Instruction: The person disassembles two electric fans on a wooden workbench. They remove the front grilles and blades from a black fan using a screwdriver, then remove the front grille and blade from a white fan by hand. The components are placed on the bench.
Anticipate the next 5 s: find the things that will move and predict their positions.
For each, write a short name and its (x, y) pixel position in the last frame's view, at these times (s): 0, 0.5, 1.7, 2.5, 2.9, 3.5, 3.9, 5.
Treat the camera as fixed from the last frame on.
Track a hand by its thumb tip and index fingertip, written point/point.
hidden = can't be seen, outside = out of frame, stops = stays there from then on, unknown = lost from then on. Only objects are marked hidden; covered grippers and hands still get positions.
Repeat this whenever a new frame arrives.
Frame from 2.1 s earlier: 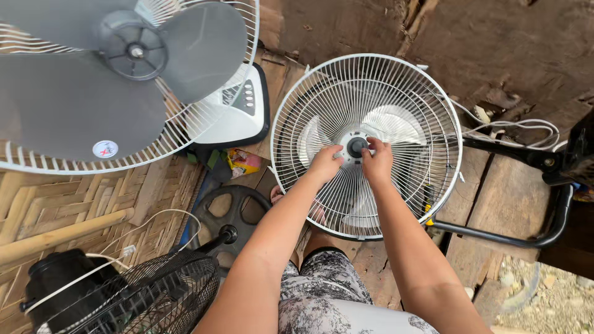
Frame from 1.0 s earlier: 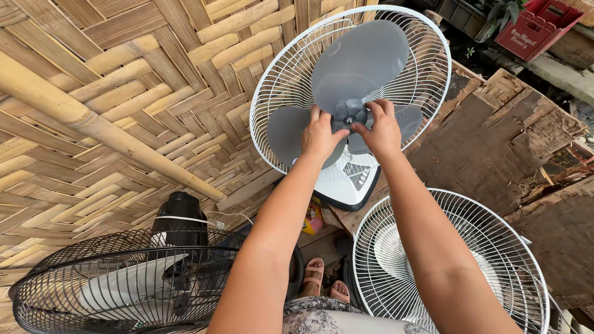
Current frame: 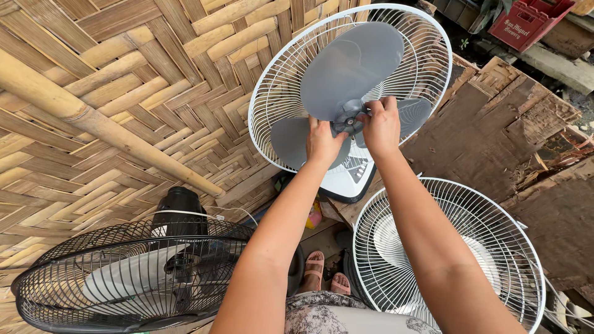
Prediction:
gray three-blade fan propeller: (351, 118) (363, 127) (456, 269) (443, 262) (436, 259) stops
left hand: (346, 134)/(330, 110) (355, 142)/(342, 119) (418, 216)/(419, 229) (405, 233)/(401, 229) (387, 198)/(389, 197) (302, 67)/(290, 39) (307, 53)/(302, 46) (289, 58)/(299, 46)
right hand: (361, 117)/(367, 104) (375, 125)/(382, 117) (466, 266)/(467, 258) (439, 268)/(450, 257) (390, 202)/(397, 186) (348, 106)/(349, 110) (347, 100)/(347, 112) (338, 100)/(343, 118)

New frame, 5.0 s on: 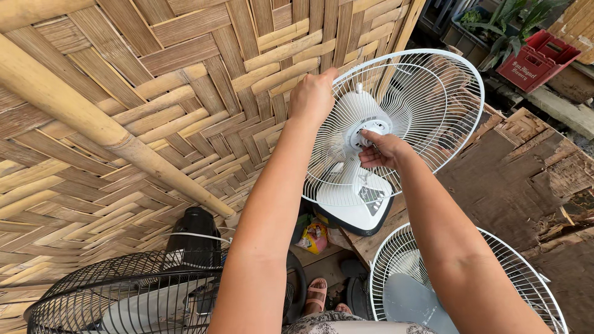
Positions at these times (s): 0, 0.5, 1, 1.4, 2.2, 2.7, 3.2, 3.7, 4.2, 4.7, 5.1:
white plastic grille lock nut: (368, 136) (370, 137) (368, 141) (370, 139) (374, 141) (378, 141) (379, 139) stops
right hand: (363, 131)/(365, 148) (365, 133)/(369, 150) (362, 139)/(372, 153) (362, 141)/(370, 154) (372, 133)/(375, 143) (374, 138)/(382, 142) (370, 134)/(386, 136) (370, 135)/(387, 131) (366, 133)/(391, 123) (368, 136)/(388, 126) (383, 127)/(376, 136)

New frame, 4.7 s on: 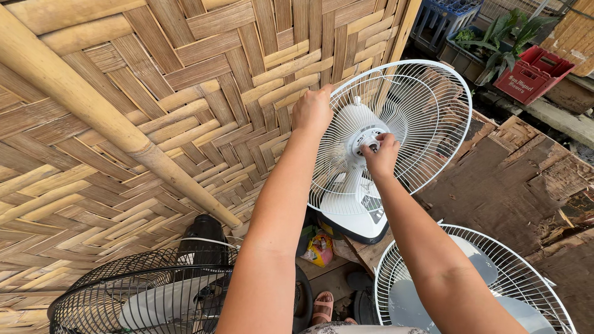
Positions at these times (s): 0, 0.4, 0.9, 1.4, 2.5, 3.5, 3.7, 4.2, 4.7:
right hand: (363, 146)/(382, 136) (376, 137)/(371, 145) (366, 143)/(380, 142) (363, 145)/(384, 134) (381, 137)/(382, 142) (365, 143)/(382, 144) (364, 147)/(382, 146) (360, 150)/(379, 144) (362, 145)/(384, 141)

